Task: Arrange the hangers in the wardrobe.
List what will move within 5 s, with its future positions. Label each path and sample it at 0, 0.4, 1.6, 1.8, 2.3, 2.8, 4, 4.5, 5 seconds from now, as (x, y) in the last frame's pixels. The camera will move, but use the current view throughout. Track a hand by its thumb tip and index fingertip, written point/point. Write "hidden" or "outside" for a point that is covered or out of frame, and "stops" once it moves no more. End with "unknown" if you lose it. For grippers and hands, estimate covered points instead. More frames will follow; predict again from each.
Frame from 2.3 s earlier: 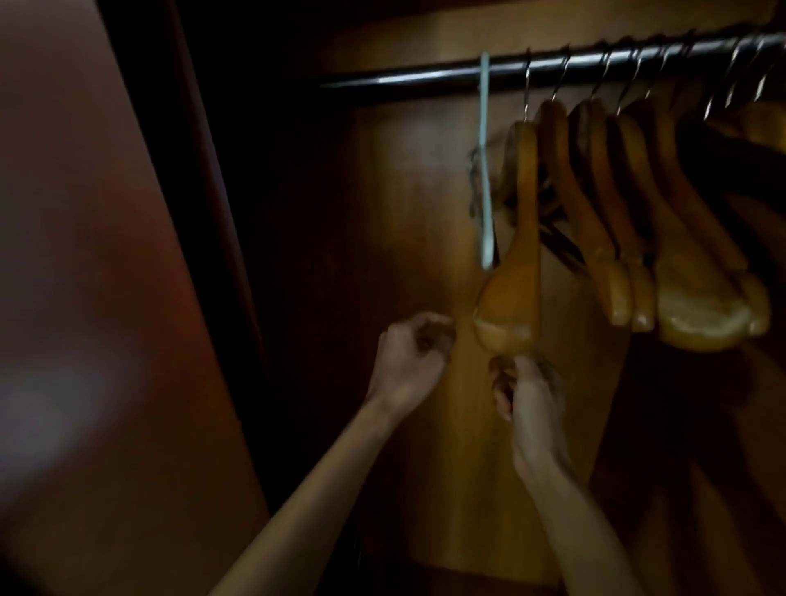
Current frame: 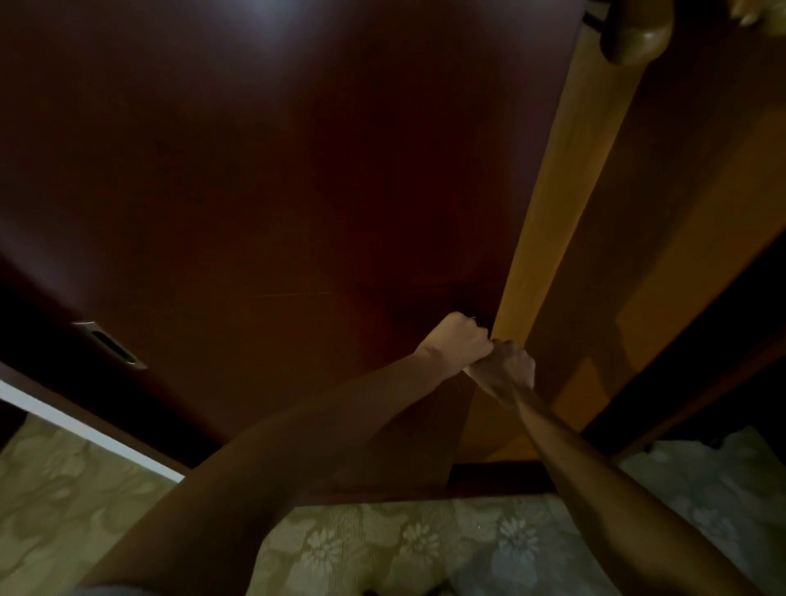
dark red sliding wardrobe door (outer panel): hidden (294, 225) outside stops
dark red sliding wardrobe door (inner panel): (74, 264) (74, 264) (81, 257) (86, 265) (100, 263) (144, 257) (327, 227) (356, 222) outside

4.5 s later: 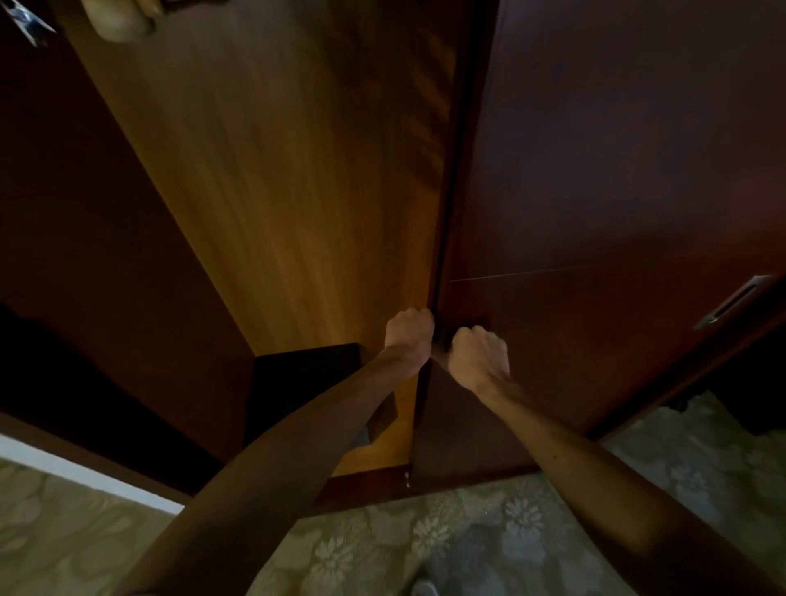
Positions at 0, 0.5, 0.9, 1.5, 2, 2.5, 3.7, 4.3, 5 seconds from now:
dark red sliding wardrobe door (inner panel): (447, 209) outside stops
red satin padded hanger: hidden hidden outside outside outside (288, 45) (295, 256) (344, 172) outside
red satin padded hanger: hidden hidden outside outside outside (321, 75) (270, 263) (298, 154) outside
left hand: (418, 327)/(421, 324) (373, 258)/(375, 260) outside outside outside (348, 44)/(350, 74) (238, 242)/(238, 247) (304, 89)/(308, 117) outside
right hand: (439, 347)/(457, 359) (386, 260)/(405, 294) outside outside outside (307, 124)/(333, 68) (270, 286)/(286, 278) (299, 124)/(301, 128) outside

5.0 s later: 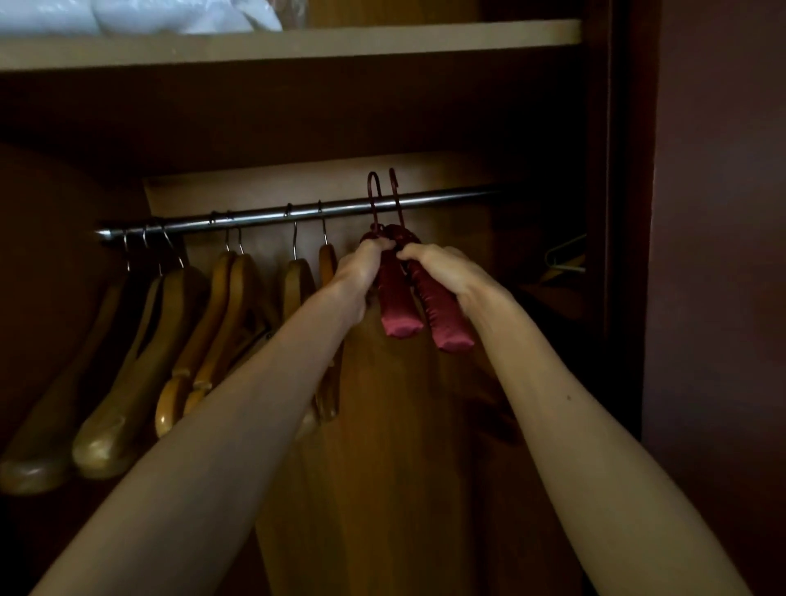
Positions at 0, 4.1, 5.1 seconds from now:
red satin padded hanger: (427, 283) hidden (442, 276)
red satin padded hanger: (392, 280) hidden (412, 274)
slim reddish wooden hanger: (328, 283) outside (313, 420)
wide pale wooden hanger: (298, 289) outside (413, 425)
left hand: (397, 242)/(394, 256) outside (329, 347)/(330, 353)
right hand: (395, 255)/(398, 265) outside (358, 375)/(392, 350)

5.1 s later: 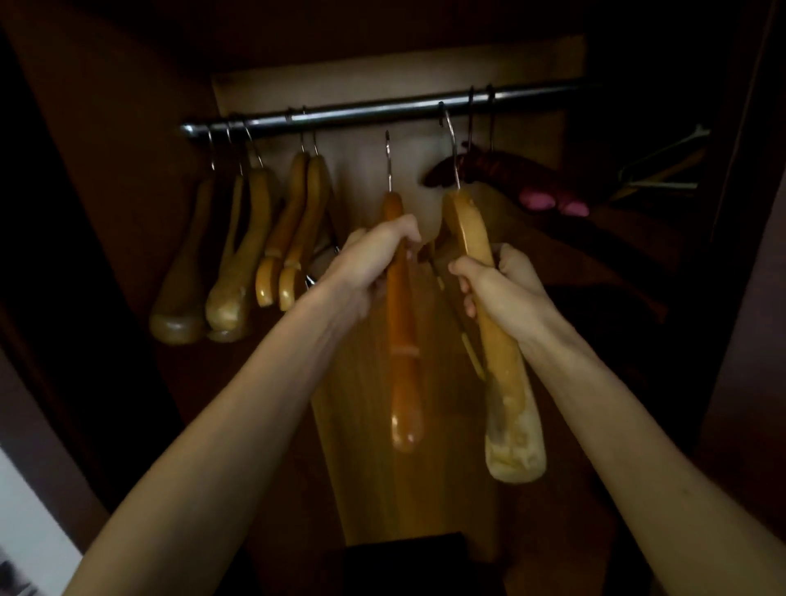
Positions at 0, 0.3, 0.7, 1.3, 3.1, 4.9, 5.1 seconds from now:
slim reddish wooden hanger: (400, 307) (404, 215) (406, 216) (401, 231) (406, 204) stops
wide pale wooden hanger: (489, 320) (456, 240) (445, 229) (447, 244) (463, 229) stops
wooden hanger with metal clips: (282, 227) (282, 227) (282, 227) (282, 227) (363, 336) (473, 553) (455, 494)
wooden hanger with metal clips: (306, 231) (306, 231) (306, 231) (306, 231) (378, 335) outside (408, 548)
left hand: (421, 237)/(417, 247) (414, 170)/(407, 177) (412, 174)/(409, 181) (408, 173)/(397, 194) (388, 305)/(384, 313) (440, 529)/(438, 550) (416, 463)/(421, 480)
right hand: (449, 264)/(473, 249) (424, 180)/(431, 187) (417, 176)/(422, 193) (418, 196)/(426, 207) (361, 381)/(384, 322) (431, 527)/(427, 505) (419, 468)/(410, 463)

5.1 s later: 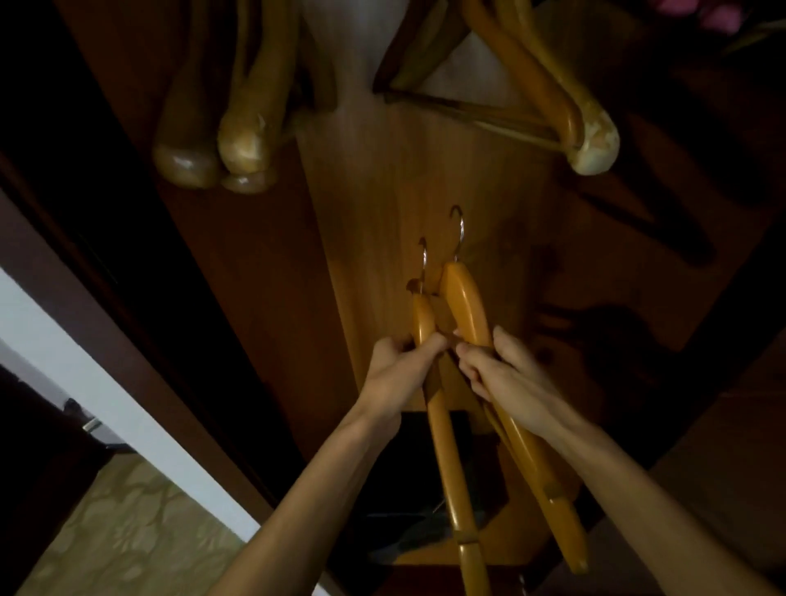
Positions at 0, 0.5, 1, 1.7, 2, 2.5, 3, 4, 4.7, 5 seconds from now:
dark red sliding wardrobe door (inner panel): hidden hidden hidden hidden hidden (723, 335) (718, 317) (665, 307) (608, 309) (567, 318)
wooden hanger with metal clips: (491, 369) (453, 106) (410, 31) (396, 55) (442, 145) (442, 145) (442, 145) (442, 145) (442, 145) hidden
wooden hanger with metal clips: (440, 412) (376, 116) (357, 35) (364, 57) (418, 163) (418, 163) (418, 163) (418, 163) (418, 163) hidden
left hand: (452, 338)/(455, 355) outside/(366, 32) outside outside/(367, 41) (406, 169)/(386, 181) (621, 382)/(615, 364) (683, 397)/(661, 378) (598, 396)/(585, 376) (478, 402)/(477, 417) (421, 411)/(424, 422)
right hand: (456, 342)/(447, 337) (405, 23)/(404, 61) outside (367, 20)/(384, 33) (422, 206)/(437, 174) (608, 416)/(606, 420) (632, 425)/(634, 418) (608, 444)/(610, 451) (520, 440)/(524, 441) (468, 443)/(474, 445)

